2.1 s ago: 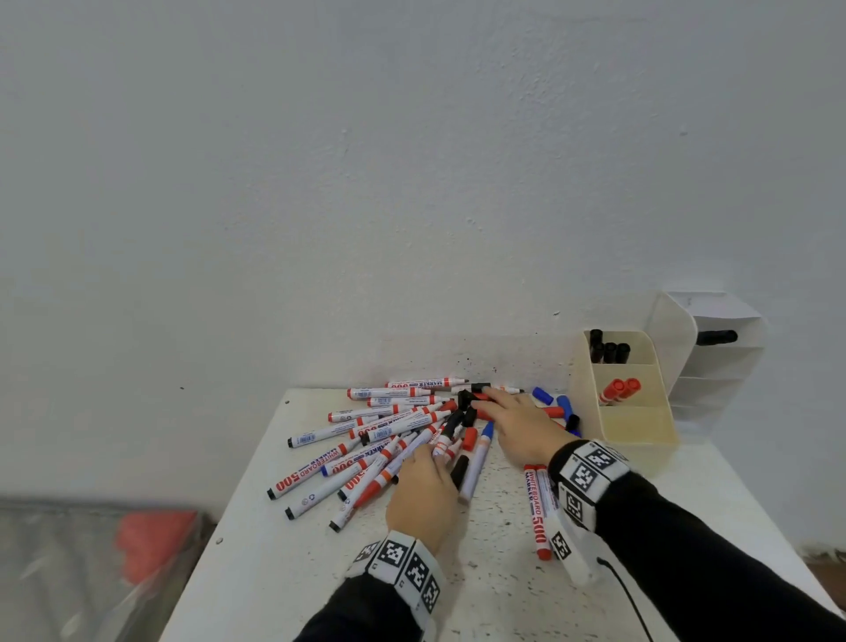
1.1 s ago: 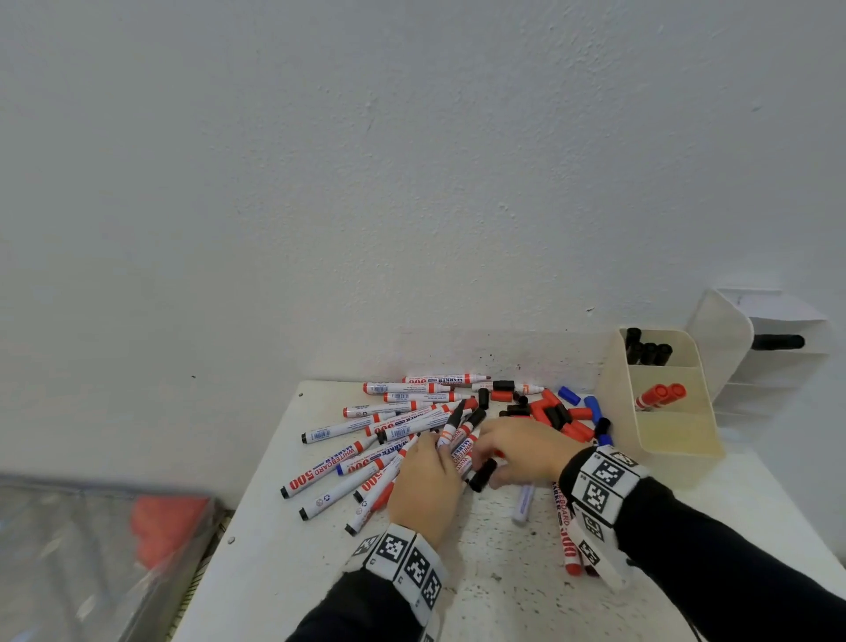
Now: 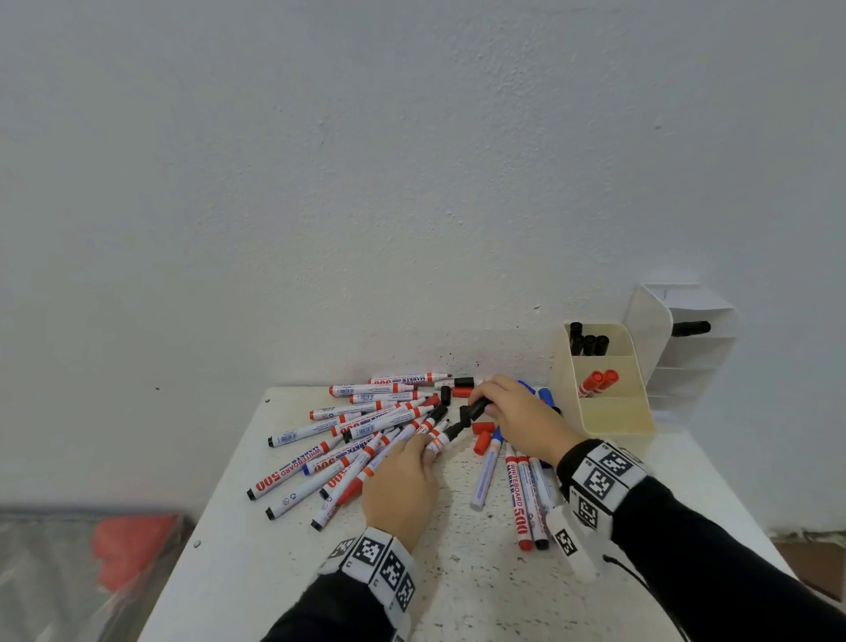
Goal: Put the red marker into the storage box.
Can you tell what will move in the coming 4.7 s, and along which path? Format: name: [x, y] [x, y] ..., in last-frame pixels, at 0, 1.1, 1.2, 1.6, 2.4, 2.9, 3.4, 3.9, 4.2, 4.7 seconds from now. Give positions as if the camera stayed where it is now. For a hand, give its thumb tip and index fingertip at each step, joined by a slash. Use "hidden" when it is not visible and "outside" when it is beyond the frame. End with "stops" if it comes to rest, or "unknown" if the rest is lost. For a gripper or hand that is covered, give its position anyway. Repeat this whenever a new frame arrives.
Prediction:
black whiteboard marker: [443, 439] [491, 430] [494, 433] [600, 372] [705, 328] stops
black marker cap: [477, 408] [517, 397] [521, 399] [634, 321] [721, 326] stops
blue marker: [486, 473] [486, 473] [486, 473] [497, 450] [475, 437] [469, 443] [465, 450] [476, 457] [485, 462] [502, 476]
blue marker cap: hidden hidden hidden [573, 464] [573, 464] [573, 464] [567, 458] [529, 430] [516, 437] [517, 462]
left hand: [429, 434]/[427, 421] [496, 429]/[500, 426] [500, 429]/[506, 417] [498, 454]/[484, 450] [471, 448]/[461, 444] [465, 447]/[460, 449] [458, 453]/[455, 460] [469, 455]/[462, 464] [480, 459]/[477, 461] [505, 471]/[496, 507]
right hand: [484, 406]/[465, 401] [493, 397]/[501, 385] [497, 400]/[502, 388] [609, 331]/[631, 307] [718, 329]/[709, 309] [612, 376]/[610, 381] [568, 464]/[562, 456] [527, 424]/[531, 407] [508, 428]/[512, 424] [516, 423]/[528, 459]

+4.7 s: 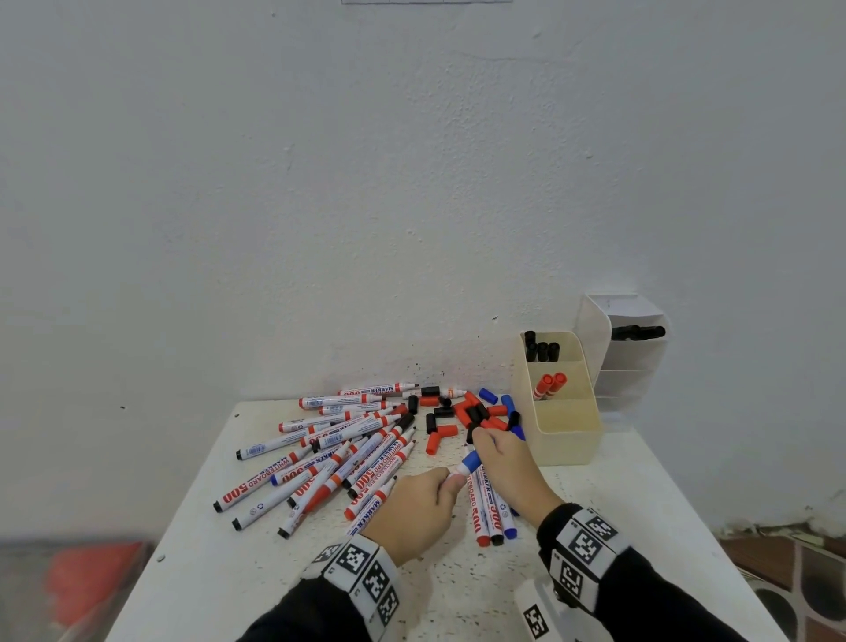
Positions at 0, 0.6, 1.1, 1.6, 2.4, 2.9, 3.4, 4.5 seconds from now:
blue marker: [459, 473] [505, 423] [652, 355] [610, 362] stops
blue marker cap: [473, 459] [535, 391] [682, 360] [617, 362] stops
black whiteboard marker: hidden [398, 467] [398, 467] [398, 467] [408, 455] [404, 447] [398, 445] [412, 473]
black marker cap: hidden hidden hidden hidden hidden [433, 416] [435, 397] [433, 458]
left hand: [463, 469]/[454, 502] [392, 489]/[393, 465] [390, 492]/[388, 475] [393, 494]/[391, 471] [408, 458]/[406, 439] [402, 449]/[399, 439] [401, 443]/[394, 424] [421, 467]/[423, 457]
right hand: [474, 424]/[484, 456] [520, 388]/[515, 389] [671, 359]/[671, 346] [616, 365]/[612, 358] [459, 446]/[449, 436] [423, 437]/[419, 424] [427, 398]/[422, 390] [424, 435]/[426, 453]

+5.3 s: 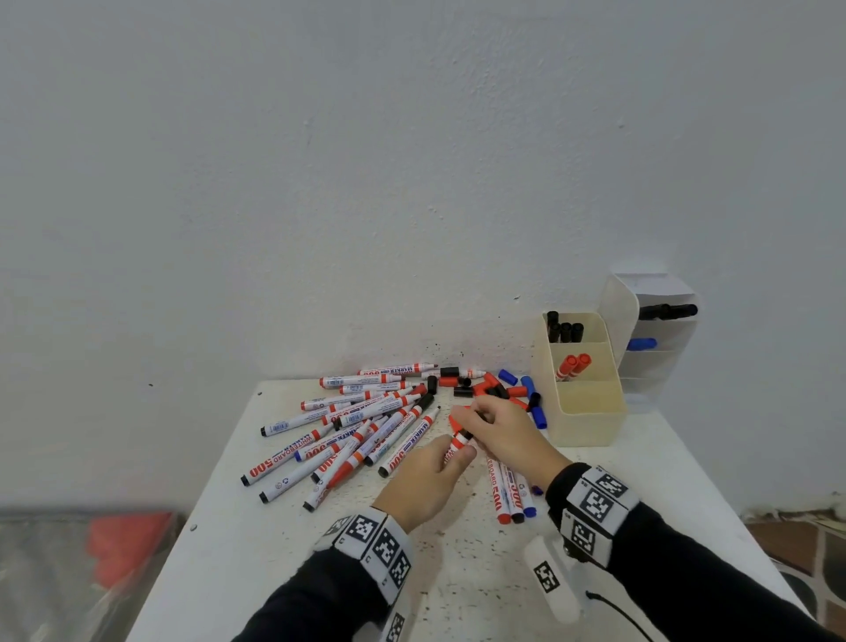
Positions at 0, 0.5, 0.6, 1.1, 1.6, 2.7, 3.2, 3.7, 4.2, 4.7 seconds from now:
black whiteboard marker: [456, 446] [583, 303] [589, 308] [571, 326] hidden [597, 336] stops
black marker cap: [467, 432] [611, 282] [611, 292] hidden hidden [603, 327] stops
red whiteboard marker: [436, 445] [436, 445] [436, 445] [442, 446] [433, 437] [426, 421] [427, 421] [450, 431] [452, 408] [564, 314]
red marker cap: hidden [457, 423] [457, 423] [457, 423] [457, 423] [464, 408] [462, 402] [471, 421] [470, 379] [592, 283]
left hand: [473, 439]/[462, 467] [432, 456]/[427, 453] [439, 456]/[431, 453] [442, 463]/[435, 457] [437, 452]/[428, 452] [424, 427]/[420, 434] [426, 427]/[423, 432] [446, 431]/[444, 437] [459, 406]/[462, 433] [410, 452]/[413, 417]
right hand: [451, 407]/[465, 428] [601, 280]/[605, 278] [606, 291]/[606, 289] [573, 316]/[561, 308] [547, 314]/[535, 316] [459, 409]/[451, 392] [455, 393]/[456, 383] [459, 389]/[459, 422] [446, 372]/[458, 393] [585, 288]/[586, 267]

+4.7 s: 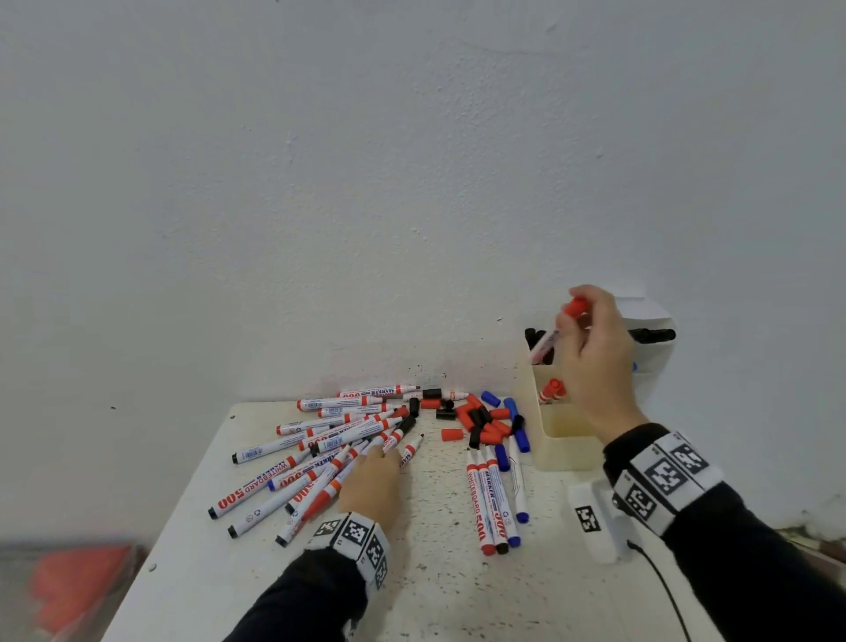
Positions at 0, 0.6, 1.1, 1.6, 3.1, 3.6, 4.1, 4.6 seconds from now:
red whiteboard marker: [549, 340] [579, 368] [570, 390] stops
red marker cap: [575, 308] [596, 346] [587, 364] [577, 384] stops
black whiteboard marker: [410, 451] [415, 453] [420, 450] [421, 442] [434, 451] [444, 448] [512, 369] [555, 354]
black marker cap: hidden hidden hidden [473, 438] [459, 437] [456, 437] [550, 333] [594, 320]
left hand: [390, 480]/[395, 442] [410, 464]/[405, 438] [407, 456]/[406, 437] [408, 443]/[406, 437] [435, 449]/[429, 437] [447, 447]/[440, 472] [384, 470]/[381, 447] [392, 466]/[391, 434]
right hand: [568, 313]/[569, 293] [590, 349]/[587, 329] [576, 372]/[566, 361] [474, 422]/[467, 417] [451, 409]/[461, 447] [452, 406]/[461, 442] [536, 328]/[535, 326] [580, 315]/[578, 308]

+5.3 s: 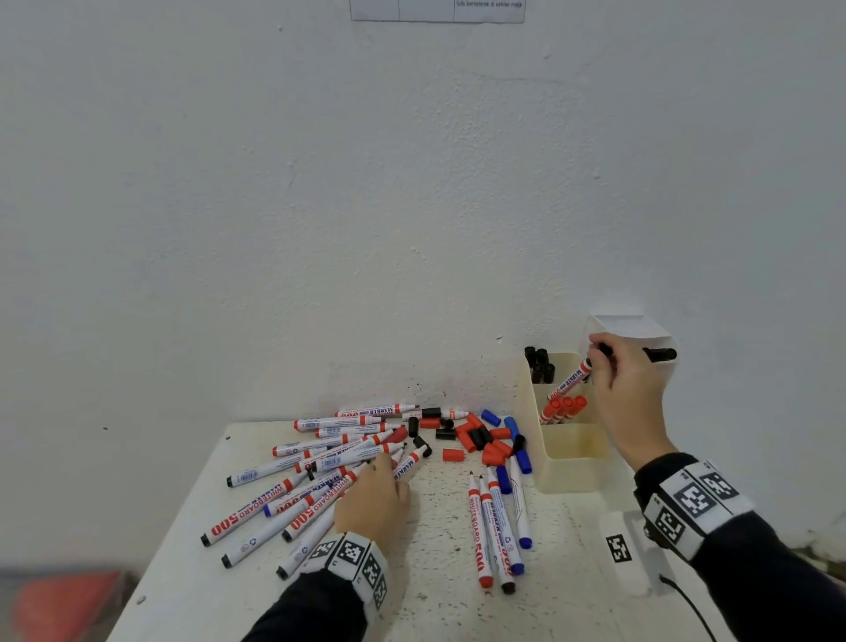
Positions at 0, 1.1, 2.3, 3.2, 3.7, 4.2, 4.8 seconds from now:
black marker cap: [603, 349] [563, 363] [555, 370] stops
slim marker with pointed red cap: [334, 510] [334, 510] [431, 573] [423, 478] [440, 477] stops
black whiteboard marker: hidden [409, 467] [393, 462] [397, 460] [398, 459] [407, 459] [432, 464]
black marker cap: hidden hidden [423, 445] [423, 445] [449, 436] [444, 433] [456, 446]
left hand: [403, 470]/[397, 461] [404, 473]/[398, 457] [387, 463]/[383, 454] [390, 462]/[386, 455] [389, 460]/[385, 453] [398, 461]/[396, 452] [422, 462]/[423, 451]
right hand: [597, 351]/[592, 336] [560, 372]/[556, 349] [443, 532]/[431, 524] [426, 463]/[417, 447] [442, 441]/[437, 436] [444, 430]/[432, 421] [445, 417]/[439, 442]

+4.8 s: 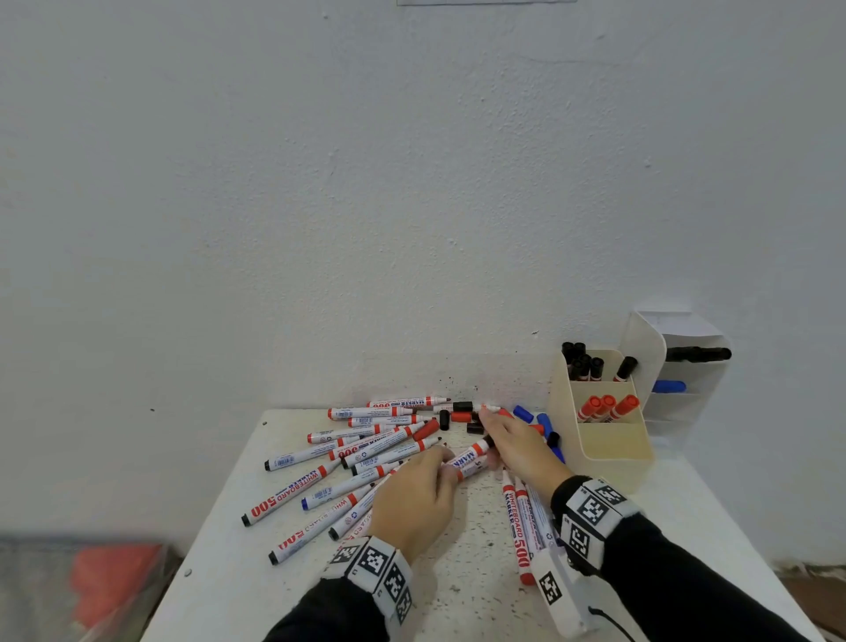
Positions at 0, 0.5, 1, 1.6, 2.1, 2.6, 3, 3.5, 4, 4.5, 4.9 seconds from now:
black whiteboard marker: [467, 458] [495, 456] [567, 361] [609, 369] [603, 374] [597, 378] stops
black marker cap: [490, 441] [512, 442] [600, 328] [608, 357] [603, 363] [599, 369] stops
red whiteboard marker: [516, 529] [516, 529] [516, 529] [516, 529] [517, 524] [513, 521] [471, 479] [454, 459] [469, 464] [500, 485] [510, 478]
red marker cap: hidden hidden hidden hidden hidden [522, 452] [520, 452] [514, 435] [501, 439] [511, 465] [511, 464]
left hand: [457, 455]/[457, 444] [490, 449]/[497, 475] [503, 494]/[491, 488] [523, 512]/[511, 519] [523, 513]/[510, 521] [520, 539]/[505, 528] [467, 475]/[458, 483] [456, 464]/[454, 471] [461, 467]/[462, 459] [495, 485]/[488, 516] [506, 473]/[496, 510]
right hand: [480, 411]/[472, 436] [506, 413]/[508, 441] [580, 326]/[592, 318] [604, 358]/[602, 342] [596, 351]/[590, 342] [526, 434]/[511, 431] [531, 451]/[510, 443] [508, 430]/[508, 426] [501, 436]/[491, 427] [500, 433]/[505, 467] [500, 426]/[512, 463]

